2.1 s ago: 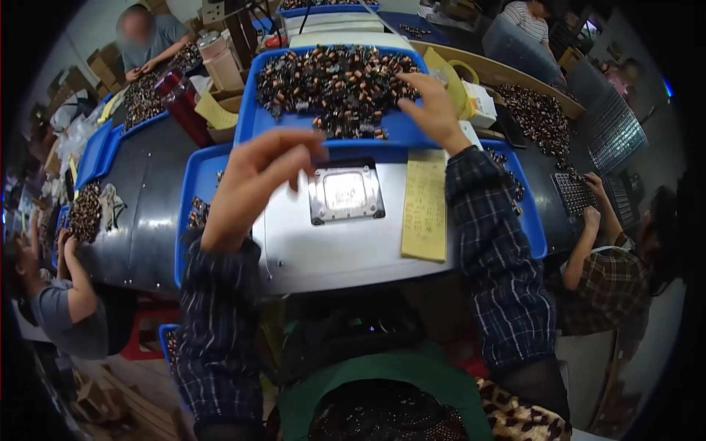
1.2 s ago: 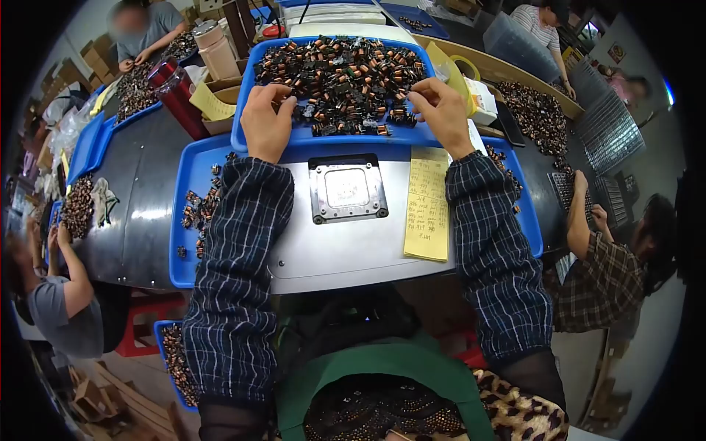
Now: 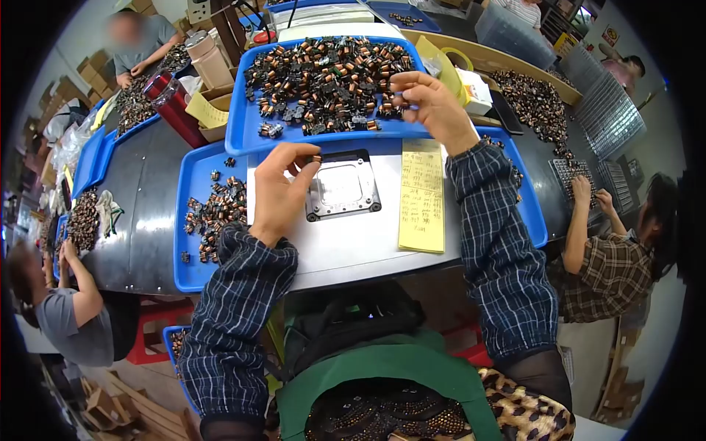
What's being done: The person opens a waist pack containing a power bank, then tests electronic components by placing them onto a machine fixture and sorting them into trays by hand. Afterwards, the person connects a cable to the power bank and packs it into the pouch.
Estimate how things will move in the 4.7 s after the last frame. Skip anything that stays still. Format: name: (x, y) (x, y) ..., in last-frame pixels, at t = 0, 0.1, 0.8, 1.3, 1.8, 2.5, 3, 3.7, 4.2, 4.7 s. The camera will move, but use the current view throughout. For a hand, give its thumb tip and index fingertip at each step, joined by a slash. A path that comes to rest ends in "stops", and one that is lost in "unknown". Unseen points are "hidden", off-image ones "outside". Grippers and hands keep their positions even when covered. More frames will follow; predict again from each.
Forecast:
copper coil component: (312, 160) (323, 168) (343, 183) hidden hidden hidden hidden hidden hidden hidden
copper coil component: hidden hidden (402, 115) (374, 113) (336, 188) (393, 112) (390, 138) hidden hidden hidden
left hand: (314, 164)/(315, 151) (321, 172)/(325, 161) (332, 180)/(339, 170) (227, 177)/(220, 164) (287, 130)/(280, 123) (290, 137)/(283, 123) (254, 145)/(237, 127) (247, 310)/(238, 302) (250, 273)/(244, 264) (253, 259)/(246, 254)
right hand: (405, 91)/(391, 81) (406, 89)/(397, 83) (406, 102)/(412, 100) (383, 112)/(378, 103) (339, 185)/(335, 179) (388, 90)/(376, 101) (371, 124)/(356, 112) (256, 260)/(224, 245) (307, 337)/(304, 328) (338, 343)/(333, 335)

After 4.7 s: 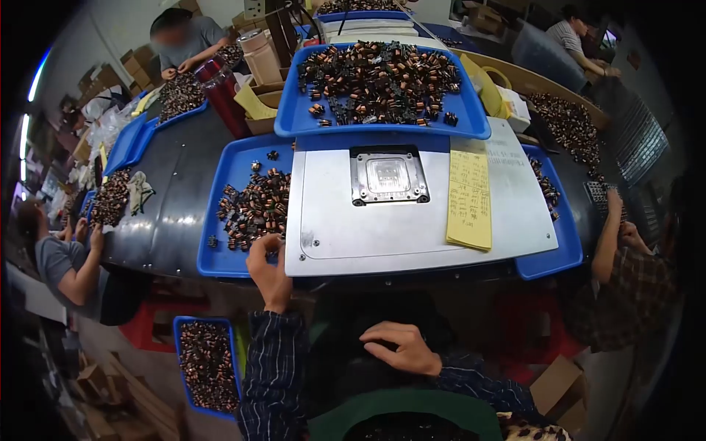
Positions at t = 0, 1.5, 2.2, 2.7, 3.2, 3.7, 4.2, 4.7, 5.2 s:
small yellowish finger cot: hidden (384, 339) (390, 348) (393, 355) (395, 368) (394, 371) (394, 361) (391, 356) (389, 351)
left hand: (285, 248)/(279, 242) (376, 350)/(377, 337) (392, 357)/(390, 344) (384, 362)/(387, 345) (388, 371)/(391, 360) (386, 373)/(390, 365) (384, 358)/(390, 350) (388, 360)/(387, 347) (385, 353)/(391, 342)
right hand: (367, 348)/(362, 338) (389, 339)/(388, 327) (399, 355)/(391, 321) (401, 353)/(398, 321) (403, 363)/(394, 339) (403, 364)/(390, 342) (401, 349)/(389, 333) (398, 348)/(388, 333) (404, 349)/(392, 335)

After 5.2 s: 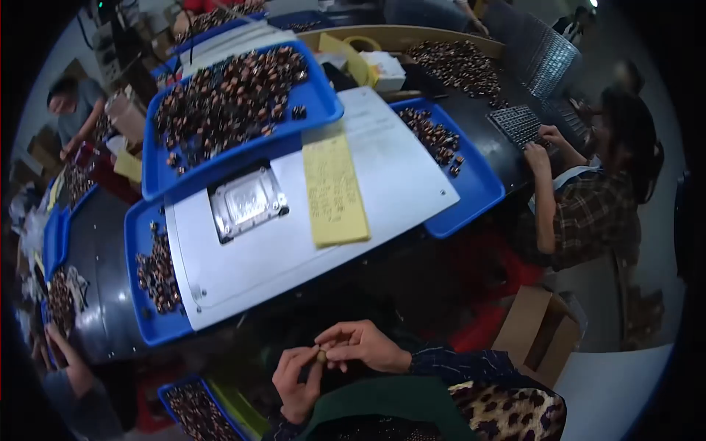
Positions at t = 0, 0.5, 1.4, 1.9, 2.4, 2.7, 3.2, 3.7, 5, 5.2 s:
small yellowish finger cot: (321, 356) (323, 299) hidden hidden hidden hidden hidden hidden hidden hidden
copper coil component: hidden hidden hidden hidden (308, 117) (303, 114) (271, 126) (254, 198) (305, 110) (305, 120)
copper coil component: hidden hidden hidden hidden hidden hidden (171, 162) (168, 159) (247, 202) (246, 201)
left hand: (319, 360)/(316, 349) (319, 308)/(314, 290) (243, 252)/(240, 237) (238, 250)/(237, 237) (244, 252)/(238, 237) (187, 205)/(186, 193) (179, 163)/(174, 165) (173, 165)/(168, 155) (238, 200)/(246, 189) (234, 201)/(244, 191)
right hand: (331, 352)/(317, 341) (335, 302)/(321, 287) (373, 59)/(369, 56) (353, 65)/(350, 63) (329, 44)/(325, 42) (303, 102)/(294, 95) (268, 129)/(258, 120) (242, 200)/(231, 193) (270, 90)/(272, 93) (264, 98)/(263, 105)

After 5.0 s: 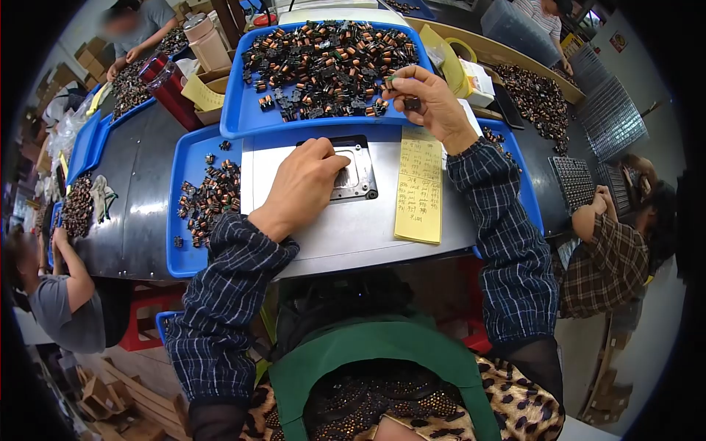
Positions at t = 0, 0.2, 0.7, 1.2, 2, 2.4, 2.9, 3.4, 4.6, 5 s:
copper coil component: (341, 174) (340, 173) (325, 164) hidden hidden hidden hidden hidden hidden hidden
copper coil component: (388, 83) (383, 90) (358, 127) (334, 169) (332, 169) (330, 173) hidden hidden hidden hidden
copper coil component: hidden hidden hidden hidden (286, 110) (316, 150) (337, 172) (348, 174) hidden hidden
copper coil component: hidden hidden hidden hidden hidden hidden (380, 103) (373, 110) (337, 172) (335, 170)
left hand: (333, 170)/(343, 162) (329, 170)/(341, 163) (316, 172)/(324, 160) (237, 125)/(234, 111) (289, 117)/(287, 103) (313, 157)/(314, 144) (332, 169)/(337, 160) (341, 169)/(344, 166) (275, 112)/(268, 111) (304, 109)/(296, 99)
right hand: (396, 79)/(394, 80) (389, 84)/(384, 88) (358, 133)/(353, 122) (337, 169)/(331, 160) (334, 168)/(332, 162) (333, 171)/(329, 164) (380, 91)/(381, 88) (379, 109)/(389, 101) (339, 170)/(333, 163) (338, 174)/(333, 165)

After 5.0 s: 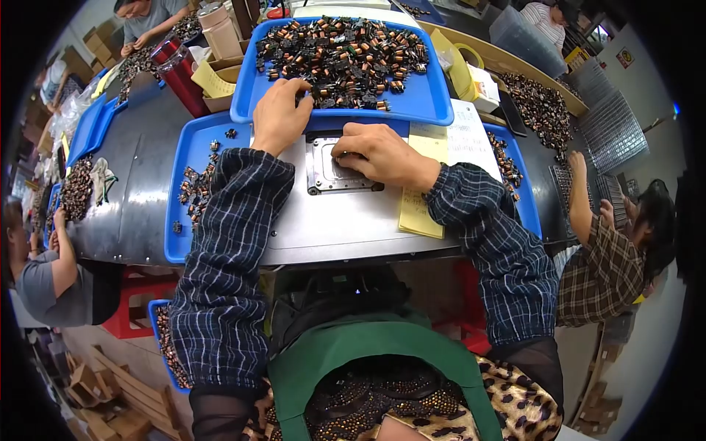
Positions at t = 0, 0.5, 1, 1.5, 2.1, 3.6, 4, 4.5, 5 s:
copper coil component: (302, 95) (298, 81) (305, 134) (329, 152) (350, 143) hidden hidden hidden hidden
copper coil component: hidden (397, 84) (404, 86) (378, 105) (361, 132) (406, 77) hidden hidden hidden
copper coil component: hidden hidden hidden hidden hidden (292, 87) (320, 149) (343, 163) (279, 139)
handful of copper coil components: hidden hidden hidden hidden hidden hidden (382, 96) (432, 83) (385, 120)
left hand: (313, 98)/(305, 88) (301, 90)/(297, 75) (307, 123)/(305, 112) (327, 161)/(331, 148) (340, 167)/(340, 164) (295, 97)/(291, 94) (316, 153)/(320, 139) (334, 163)/(342, 154) (277, 151)/(280, 132)
right hand: (342, 162)/(337, 153) (405, 73)/(399, 72) (396, 91)/(403, 86) (381, 111)/(377, 104) (356, 136)/(357, 128) (380, 84)/(379, 83) (371, 103)/(379, 96) (424, 64)/(413, 60) (370, 102)/(358, 98)

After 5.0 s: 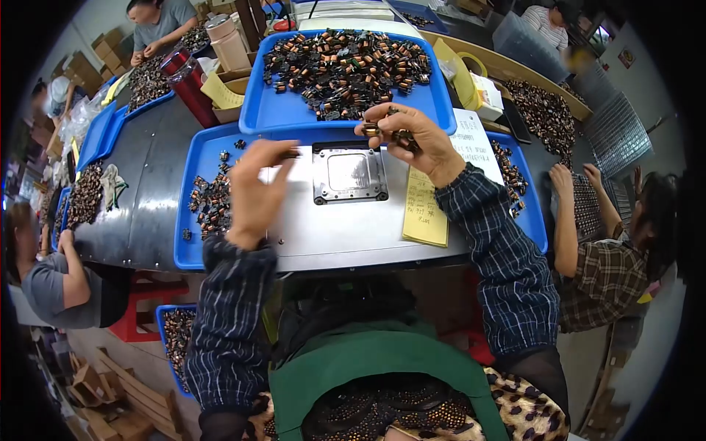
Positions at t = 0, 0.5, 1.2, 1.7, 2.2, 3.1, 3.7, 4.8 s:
black mesh waist pack: (344, 302) (344, 302) (344, 302) (344, 302) (352, 329) (325, 327) (331, 321) (345, 342)
handful of copper coil components: (395, 135) (388, 139) (362, 165) (459, 225) (421, 323) hidden hidden hidden
left hand: (289, 165)/(292, 146) (222, 217)/(214, 204) (223, 215)/(216, 203) (259, 299)/(253, 286) (347, 371)/(348, 362) (340, 368)/(337, 357) (338, 360)/(336, 353) (351, 388)/(349, 381)
right hand: (381, 116)/(368, 112) (376, 121)/(362, 116) (360, 169)/(344, 161) (455, 227)/(443, 203) (406, 321)/(403, 317) (209, 230)/(211, 183) (351, 343)/(338, 322) (369, 334)/(361, 307)

